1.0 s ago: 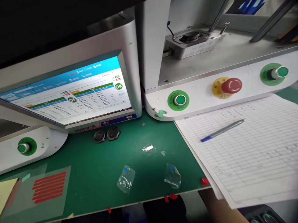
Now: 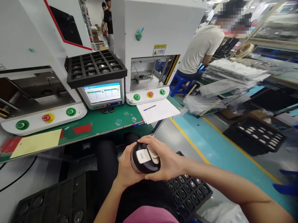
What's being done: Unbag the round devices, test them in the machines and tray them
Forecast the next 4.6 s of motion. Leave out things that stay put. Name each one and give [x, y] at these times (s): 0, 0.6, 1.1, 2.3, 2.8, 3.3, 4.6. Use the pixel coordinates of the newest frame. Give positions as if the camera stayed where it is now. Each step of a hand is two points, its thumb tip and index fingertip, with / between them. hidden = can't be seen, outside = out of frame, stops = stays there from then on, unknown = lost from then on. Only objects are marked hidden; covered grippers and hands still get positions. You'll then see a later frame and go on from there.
water bottle with black lid: [145, 158] [133, 161] [132, 159] [129, 162] [123, 157] hidden [125, 179]
left hand: [149, 170]/[137, 144] [140, 174]/[125, 147] [139, 175]/[124, 147] [138, 185]/[127, 151] [133, 177]/[119, 142] unknown
right hand: [147, 177]/[139, 143] [137, 157]/[135, 151] [132, 149]/[124, 141] [127, 149]/[129, 147] [143, 141]/[128, 135] [176, 147]/[172, 126] [135, 152]/[136, 145]

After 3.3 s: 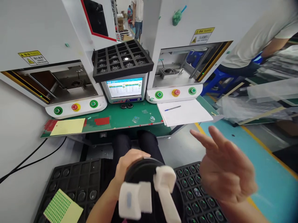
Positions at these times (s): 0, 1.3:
right hand: [216, 172]/[218, 147] [149, 151]/[151, 145]

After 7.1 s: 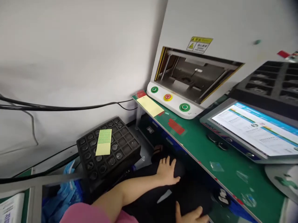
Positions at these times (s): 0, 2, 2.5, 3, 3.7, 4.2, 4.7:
black foam grid tray: hidden [170, 167] [171, 169] [172, 172] [169, 191] stops
round black device: [213, 138] [213, 138] [213, 138] [213, 138] [224, 134] [181, 179] [176, 203]
left hand: [179, 178]/[175, 159] [137, 145]/[140, 136] unknown
right hand: [175, 198]/[200, 207] outside unknown

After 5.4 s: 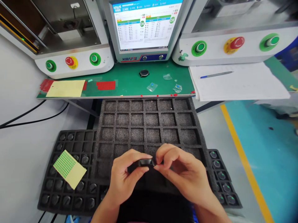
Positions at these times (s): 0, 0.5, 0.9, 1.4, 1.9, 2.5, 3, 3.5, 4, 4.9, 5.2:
round black device: [146, 162] [146, 163] [147, 161] [146, 156] [117, 140] [123, 138] [132, 136] [140, 146] [141, 147] [185, 117] [178, 104]
clear film with blue dot: [152, 87] [152, 87] [152, 87] [152, 87] [152, 87] [149, 87] [136, 144] [134, 144] [139, 145] [193, 117] [183, 102]
left hand: [148, 165]/[152, 160] [150, 166]/[153, 160] [150, 164]/[153, 159] [146, 159]/[150, 153] [117, 140]/[116, 136] [119, 131]/[120, 134] [122, 132]/[134, 133] [127, 140]/[144, 142] [139, 142]/[141, 144] [188, 118]/[192, 117] [177, 101]/[181, 101]
right hand: [154, 164]/[165, 174] [156, 164]/[161, 172] [161, 164]/[160, 175] [160, 158]/[162, 163] [151, 154]/[143, 162] [153, 84]/[154, 76] [146, 138]/[153, 119] [142, 143]/[145, 124] [164, 126]/[172, 115] [211, 136]/[214, 137] [208, 135]/[208, 136]

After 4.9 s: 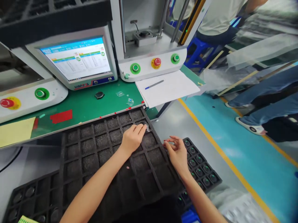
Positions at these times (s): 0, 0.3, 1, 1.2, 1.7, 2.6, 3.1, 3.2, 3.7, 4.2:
round black device: [145, 128] [139, 116] [138, 117] [134, 117] stops
round black device: [99, 95] [99, 95] [99, 95] [99, 95] [96, 93] [120, 170] [122, 178] [121, 177] [118, 175] [116, 180]
clear film with blue dot: [146, 128] [139, 116] [138, 117] [138, 115] hidden hidden hidden hidden hidden hidden
left hand: [142, 130]/[147, 128] [134, 116]/[138, 114] [136, 120]/[137, 118] [129, 116]/[134, 116] [101, 93]/[102, 92] [121, 172]/[123, 163] [122, 178]/[127, 172] [122, 178]/[127, 171] [119, 175]/[123, 169] [114, 180]/[117, 172]
right hand: [164, 140]/[169, 139] [161, 140]/[165, 138] [156, 145]/[162, 141] [155, 145]/[165, 136] [159, 140]/[165, 132] [133, 168]/[138, 154] [132, 176]/[130, 158] [133, 176]/[133, 159] [131, 171]/[136, 157] [132, 174]/[128, 187]

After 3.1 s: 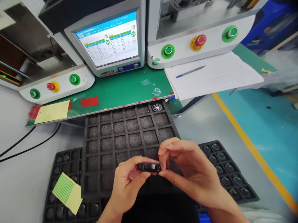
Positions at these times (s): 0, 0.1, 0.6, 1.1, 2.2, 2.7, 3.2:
round black device: [149, 167] [148, 166] [144, 163] [142, 167] [122, 144] [132, 149] [133, 150]
clear film with blue dot: [146, 82] [146, 82] [146, 82] [146, 82] [144, 128] [138, 153] [137, 150]
left hand: [150, 168]/[156, 163] [150, 167]/[155, 162] [146, 164]/[150, 159] [142, 167]/[144, 161] [121, 142]/[123, 141] [119, 152]/[135, 144] [130, 151]/[137, 144]
right hand: [161, 168]/[167, 151] [163, 168]/[171, 152] [160, 164]/[175, 151] [162, 167]/[163, 180] [139, 122]/[139, 103] [135, 152]/[146, 136] [136, 148]/[151, 132]

